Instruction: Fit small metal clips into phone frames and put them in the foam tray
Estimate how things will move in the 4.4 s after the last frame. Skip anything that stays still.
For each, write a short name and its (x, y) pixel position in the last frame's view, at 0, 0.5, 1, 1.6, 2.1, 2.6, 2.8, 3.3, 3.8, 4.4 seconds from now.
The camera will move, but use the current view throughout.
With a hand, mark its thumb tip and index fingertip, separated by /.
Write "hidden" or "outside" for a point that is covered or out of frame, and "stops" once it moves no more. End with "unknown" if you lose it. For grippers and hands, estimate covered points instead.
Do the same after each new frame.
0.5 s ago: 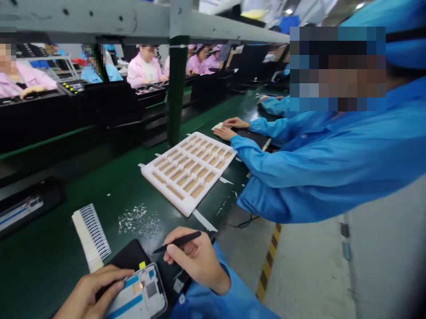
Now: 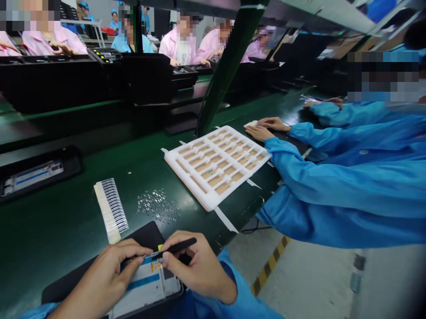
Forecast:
black tweezers: (174, 247) (177, 247) (181, 253) (178, 259) (175, 260) (175, 260) (175, 260) (196, 269) (185, 269) (169, 270)
left hand: (145, 255)/(156, 253) (148, 256)/(155, 256) (150, 254)/(154, 257) (146, 264)/(153, 255) (126, 230)/(123, 230) (123, 229)/(121, 234) (122, 233)/(121, 238) (149, 244)/(144, 257) (148, 261)/(149, 256) (139, 276)/(145, 265)
right hand: (162, 256)/(158, 254) (161, 253)/(160, 253) (169, 256)/(163, 254) (168, 262)/(160, 258) (167, 262)/(159, 258) (167, 263)/(159, 259) (167, 266)/(159, 261) (180, 258)/(172, 261) (179, 251)/(170, 257) (170, 251)/(163, 251)

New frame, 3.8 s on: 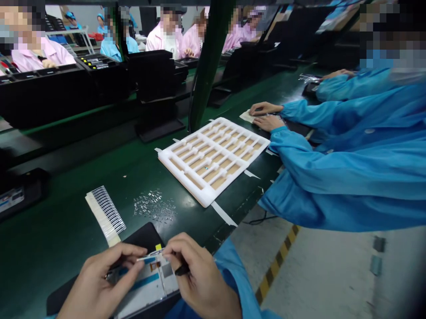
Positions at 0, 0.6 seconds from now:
black tweezers: (178, 269) (166, 271)
left hand: (142, 263)/(144, 258) (134, 279)/(143, 267)

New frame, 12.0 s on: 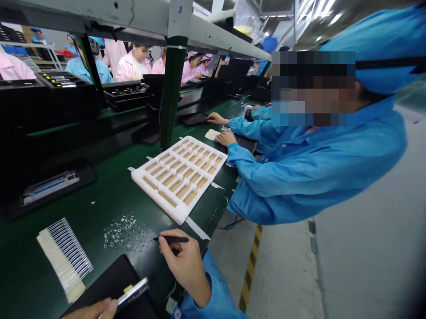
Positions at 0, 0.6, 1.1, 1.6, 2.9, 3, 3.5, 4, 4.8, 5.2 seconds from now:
black tweezers: (172, 239) (172, 237) (155, 285) (142, 283) (145, 294) (144, 295) (144, 291) (152, 280) (151, 297) (152, 296)
sheet of thin adhesive strips: (65, 258) (65, 258) (65, 258) (65, 258) (65, 258) (65, 258) (65, 251) (62, 252) (48, 273) (55, 268)
right hand: (160, 236)/(158, 237) (160, 233)/(159, 235) (139, 290)/(131, 294) (128, 291)/(119, 299) (130, 302)/(120, 301) (130, 302)/(119, 302) (131, 299)/(121, 302) (143, 281)/(129, 286) (149, 293)/(129, 304) (139, 298)/(124, 297)

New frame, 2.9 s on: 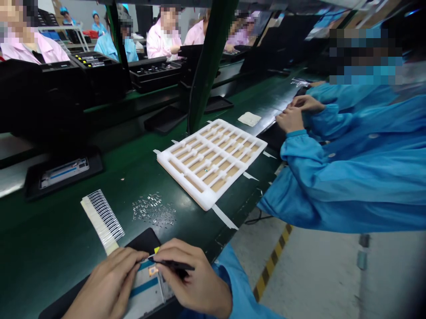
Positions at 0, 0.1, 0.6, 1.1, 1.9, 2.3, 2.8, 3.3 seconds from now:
black tweezers: (173, 263) (172, 264) (172, 260) (182, 253) (184, 267) (183, 267) (160, 300) (176, 274)
phone frame with blue strips: (142, 289) (140, 291) (141, 296) (141, 296) (141, 296) (145, 294) (140, 299) (141, 293)
sheet of thin adhesive strips: (102, 220) (102, 220) (102, 215) (100, 215) (92, 229) (97, 227) (97, 227) (93, 219)
left hand: (142, 265)/(152, 256) (138, 272)/(147, 259) (117, 239)/(119, 239) (112, 243)/(115, 246) (108, 240)/(106, 248) (122, 256)/(122, 254) (134, 276)/(138, 273) (106, 234)/(106, 227)
right hand: (159, 266)/(150, 263) (159, 267)/(150, 264) (160, 265)/(152, 265) (174, 252)/(160, 253) (183, 264)/(162, 268) (170, 265)/(156, 262) (158, 271)/(150, 283) (175, 265)/(164, 272)

